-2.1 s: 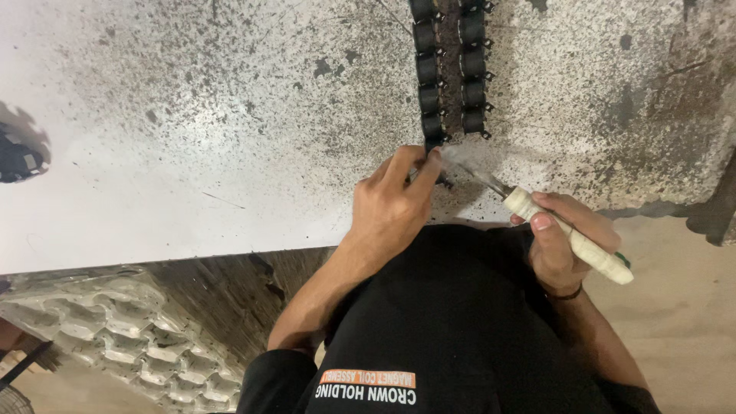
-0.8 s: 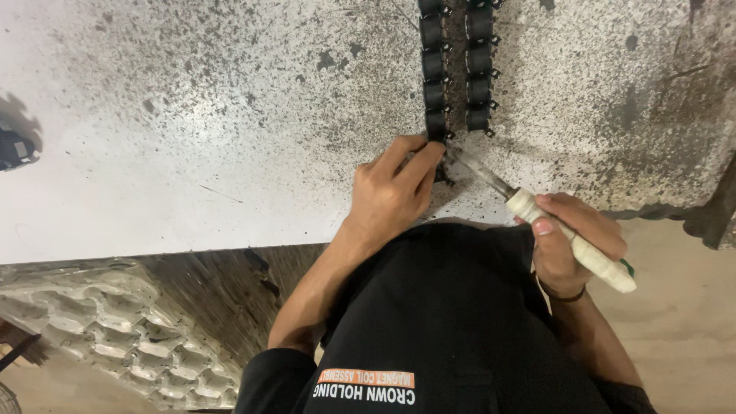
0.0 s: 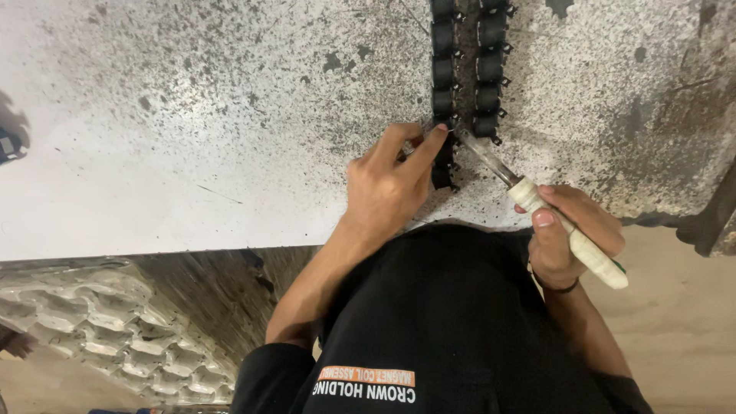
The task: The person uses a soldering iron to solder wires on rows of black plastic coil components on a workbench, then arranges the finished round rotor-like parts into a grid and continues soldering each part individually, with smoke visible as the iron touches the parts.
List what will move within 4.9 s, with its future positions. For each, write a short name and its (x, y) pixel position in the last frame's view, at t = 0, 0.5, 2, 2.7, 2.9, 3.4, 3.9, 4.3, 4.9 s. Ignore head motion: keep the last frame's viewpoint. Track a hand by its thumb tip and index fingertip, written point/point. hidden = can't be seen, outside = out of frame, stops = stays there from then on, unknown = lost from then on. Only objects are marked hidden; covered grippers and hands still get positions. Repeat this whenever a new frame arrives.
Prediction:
soldering iron with white taped handle: (541, 207) (546, 199) (578, 185) (551, 173) (551, 171) (551, 174) (560, 175) (603, 162) (550, 148)
thin silver solder wire: (449, 130) (451, 123) (441, 146) (455, 98) (454, 97) (451, 97) (455, 98) (454, 87) (452, 69)
left hand: (425, 149)/(441, 128) (429, 153)/(445, 126) (396, 154)/(411, 137) (429, 120)/(445, 98) (429, 121)/(443, 97) (433, 116)/(446, 102) (432, 115)/(443, 100) (430, 122)/(443, 107) (417, 86)/(444, 68)
right hand: (543, 213)/(563, 197) (552, 205)/(578, 189) (596, 190)/(626, 179) (560, 180)/(595, 166) (565, 178)/(592, 165) (563, 181)/(594, 164) (572, 185)/(585, 180) (620, 173)/(644, 160) (560, 154)/(564, 137)

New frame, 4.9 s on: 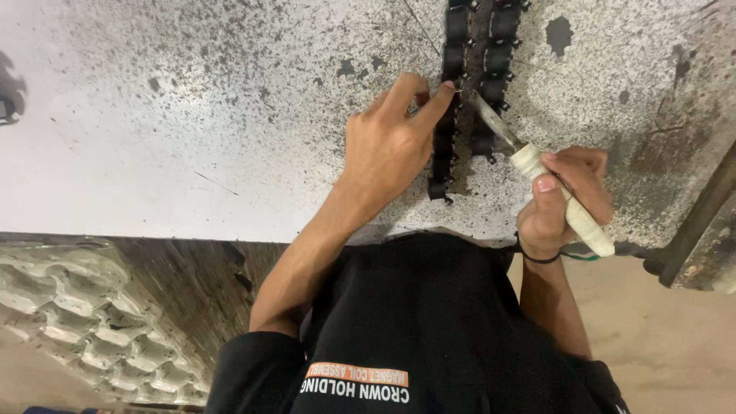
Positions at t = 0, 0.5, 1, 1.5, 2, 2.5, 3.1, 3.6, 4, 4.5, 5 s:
soldering iron with white taped handle: (539, 173) (543, 166) (550, 168) (543, 171) (607, 152) (550, 142) (551, 137) (556, 136) (557, 134) (617, 119) (561, 107)
thin silver solder wire: (457, 90) (465, 79) (461, 83) (461, 83) (461, 70) (462, 57) (464, 54) (466, 52) (465, 52) (473, 52) (469, 18)
left hand: (422, 101)/(449, 87) (442, 110)/(450, 82) (439, 97)/(455, 82) (439, 103)/(452, 84) (428, 113)/(450, 98) (425, 69)/(456, 45) (449, 73)/(453, 58) (444, 68)/(459, 50) (439, 70)/(456, 54) (456, 60)/(465, 41) (439, 29)/(464, 0)
right hand: (547, 179)/(552, 163) (554, 170)/(559, 159) (559, 175)/(574, 166) (552, 178)/(575, 171) (615, 157)/(619, 141) (561, 149)/(573, 138) (565, 141)/(562, 127) (574, 143)/(592, 135) (577, 144)/(585, 133) (625, 123)/(629, 107) (575, 112)/(584, 94)

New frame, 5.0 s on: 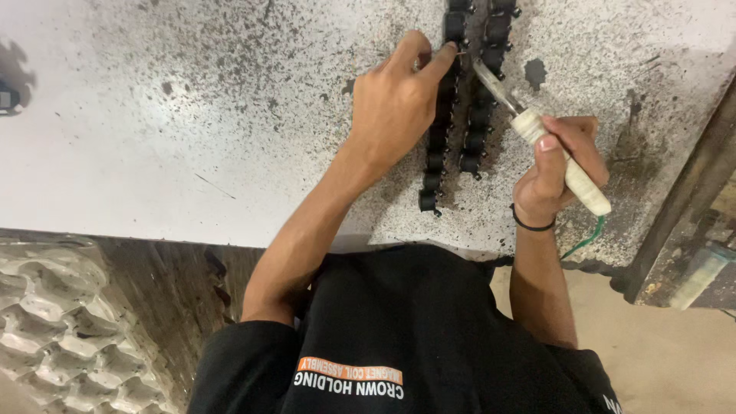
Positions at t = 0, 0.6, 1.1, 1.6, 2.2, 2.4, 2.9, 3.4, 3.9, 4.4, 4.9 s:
soldering iron with white taped handle: (537, 135) (538, 130) (539, 130) (541, 131) (556, 100) (548, 100) (550, 94) (547, 95) (556, 95) (581, 84) (556, 67)
thin silver solder wire: (460, 53) (461, 52) (461, 51) (462, 42) (463, 28) (463, 24) (468, 20) (466, 23) (465, 20) hidden hidden
left hand: (434, 61)/(457, 38) (442, 69)/(450, 59) (445, 64)/(454, 54) (446, 64)/(453, 52) unknown
right hand: (549, 140)/(556, 125) (552, 134)/(552, 123) (555, 134)/(555, 126) (552, 135)/(563, 124) (572, 101)/(570, 86) (561, 100)/(564, 86) (569, 96)/(566, 84) (564, 97)/(559, 84) (565, 98)/(563, 84) (598, 86)/(596, 73) (569, 65)/(569, 51)

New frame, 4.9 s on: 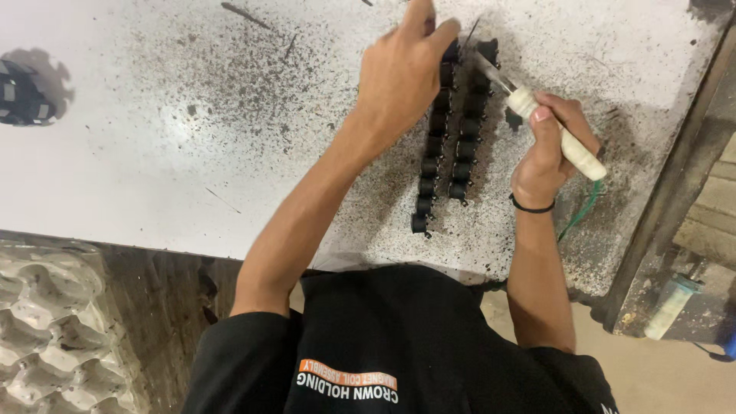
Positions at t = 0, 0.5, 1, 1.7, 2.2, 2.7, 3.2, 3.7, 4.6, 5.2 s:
soldering iron with white taped handle: (532, 113) (534, 104) (540, 106) (566, 103) (562, 118) (557, 120) (560, 121) (560, 122) (577, 143) (559, 143)
left hand: (439, 35)/(461, 12) (446, 48)/(448, 48) (447, 55)/(452, 46) (451, 42)/(450, 41) (486, 30)/(510, 16) (476, 55)/(484, 50) (482, 54)/(481, 53) (481, 55)/(484, 54) (475, 65)/(478, 54) (473, 84)/(485, 72)
right hand: (543, 111)/(542, 101) (549, 103)/(545, 92) (550, 106)/(544, 95) (583, 107)/(581, 93) (575, 119)/(574, 105) (571, 120)/(569, 103) (575, 120)/(570, 106) (578, 123)/(574, 107) (596, 144)/(592, 128) (571, 147)/(567, 131)

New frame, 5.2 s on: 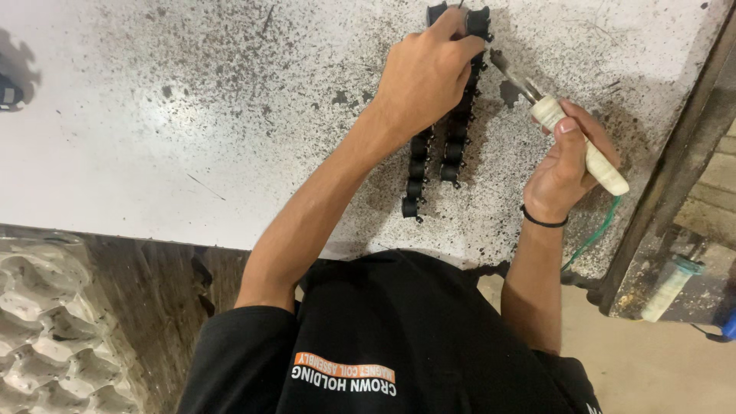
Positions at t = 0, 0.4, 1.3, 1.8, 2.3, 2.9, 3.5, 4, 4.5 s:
soldering iron with white taped handle: (557, 121) (556, 120) (555, 121) (558, 121) (549, 151) (545, 148) (552, 147) (545, 150) (549, 174)
thin silver solder wire: (486, 48) (487, 48) (486, 46) (489, 44) (480, 77) (481, 77) (481, 76) (482, 75) (481, 85)
left hand: (466, 59)/(478, 45) (468, 55)/(475, 50) (473, 51)/(475, 45) (472, 51)/(475, 44) (459, 84)/(474, 68) (465, 80)/(470, 78) (463, 80)/(469, 78) (463, 78)/(470, 71) (457, 100)/(466, 83)
right hand: (569, 124)/(566, 107) (572, 121)/(566, 105) (570, 125)/(571, 108) (573, 125)/(578, 109) (567, 158)/(576, 145) (563, 152)/(561, 137) (563, 155)/(565, 139) (558, 157)/(567, 143) (569, 180)/(569, 165)

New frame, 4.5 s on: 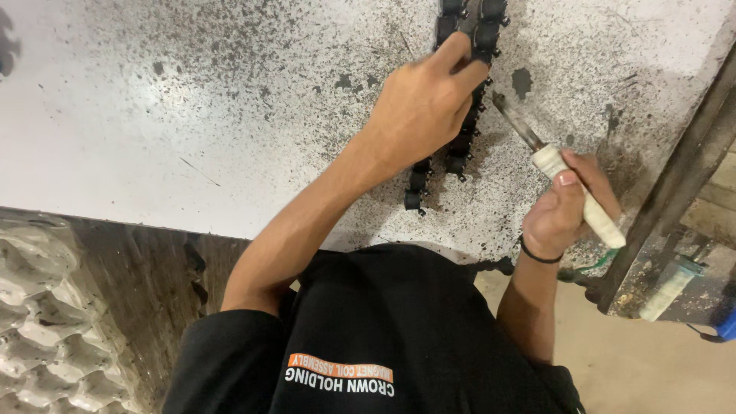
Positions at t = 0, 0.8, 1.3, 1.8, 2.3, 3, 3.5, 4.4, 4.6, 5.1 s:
soldering iron with white taped handle: (557, 169) (546, 168) (549, 169) (565, 167) (557, 169) (543, 199) (549, 190) (544, 196) (562, 193) (539, 197)
thin silver solder wire: (492, 73) (489, 91) (486, 92) hidden hidden hidden (478, 123) (481, 127) (478, 129) (466, 133)
left hand: (466, 88)/(476, 71) (470, 104)/(478, 92) (468, 100)/(477, 89) (473, 96)/(479, 83) (466, 100)/(474, 87) (461, 139)/(472, 121) (458, 137)/(471, 118) (458, 135)/(467, 122) (461, 127)/(469, 117) (447, 148)/(461, 121)
right hand: (577, 177)/(578, 160) (560, 175)/(565, 162) (562, 176)/(560, 161) (573, 178)/(585, 162) (566, 176)/(566, 158) (552, 207)/(550, 189) (568, 199)/(562, 183) (555, 204)/(556, 189) (578, 203)/(581, 187) (547, 207)/(557, 191)

